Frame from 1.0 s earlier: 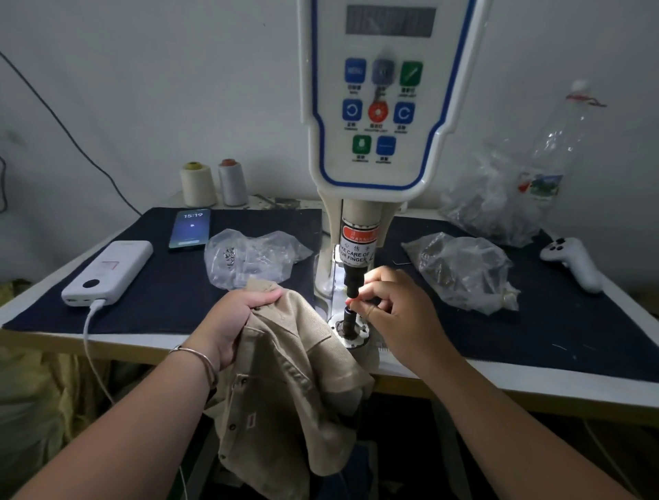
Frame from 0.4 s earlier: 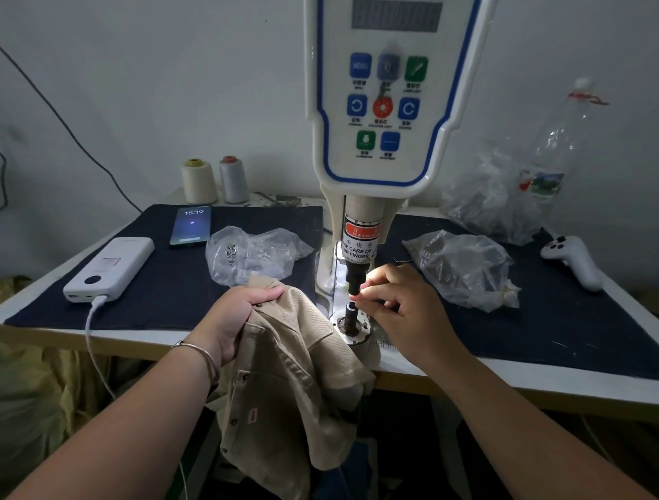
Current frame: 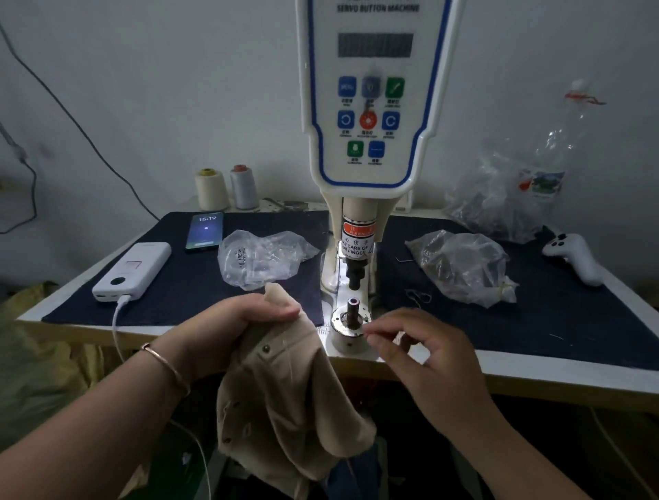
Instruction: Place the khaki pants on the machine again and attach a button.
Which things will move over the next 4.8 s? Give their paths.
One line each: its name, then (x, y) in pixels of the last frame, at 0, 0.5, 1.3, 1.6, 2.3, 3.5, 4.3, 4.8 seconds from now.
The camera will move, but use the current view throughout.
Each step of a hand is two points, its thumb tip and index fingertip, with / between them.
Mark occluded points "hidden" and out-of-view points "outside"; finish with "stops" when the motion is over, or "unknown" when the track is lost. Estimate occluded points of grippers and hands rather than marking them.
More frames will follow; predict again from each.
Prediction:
khaki shorts: (286, 397) (323, 453) (409, 445) (408, 457) (369, 423) (363, 390) stops
left hand: (302, 321)/(302, 324) (328, 414)/(330, 400) (409, 448)/(355, 435) (391, 393)/(364, 398) (322, 359)/(312, 365) (330, 299)/(314, 320) (328, 296)/(316, 316) (330, 303)/(323, 318)
right hand: (369, 338)/(362, 329) (379, 443)/(396, 438) (435, 383)/(439, 401) (453, 351)/(454, 373) (418, 365)/(406, 331) (379, 298)/(386, 287) (380, 294)/(392, 287) (381, 303)/(392, 295)

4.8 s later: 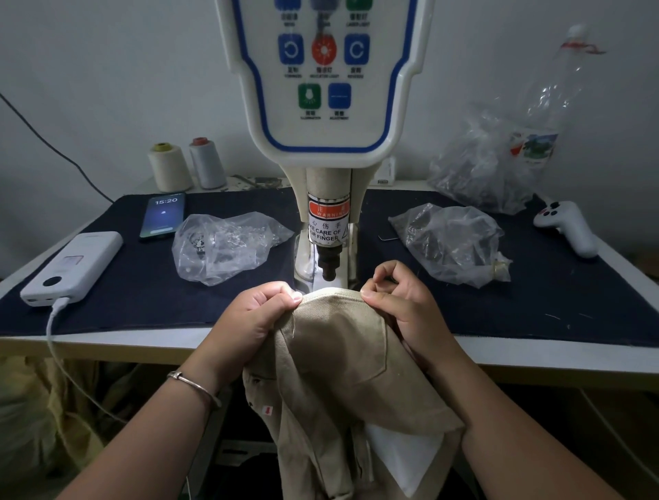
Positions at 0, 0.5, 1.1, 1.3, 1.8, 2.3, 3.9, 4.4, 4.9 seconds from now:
khaki shorts: (342, 397) (343, 398) (341, 396) (342, 394) (341, 398) (341, 436) outside hidden outside
small metal button: hidden hidden hidden hidden (329, 292) (336, 334) outside hidden hidden
left hand: (303, 296)/(295, 314) (301, 297)/(299, 315) (298, 297)/(292, 320) (299, 296)/(290, 321) (300, 296)/(288, 321) (284, 340)/(295, 330) unknown
right hand: (362, 292)/(374, 282) (363, 293)/(374, 282) (368, 297)/(378, 286) (368, 298)/(379, 287) (367, 295)/(379, 285) (383, 345)/(405, 323) unknown

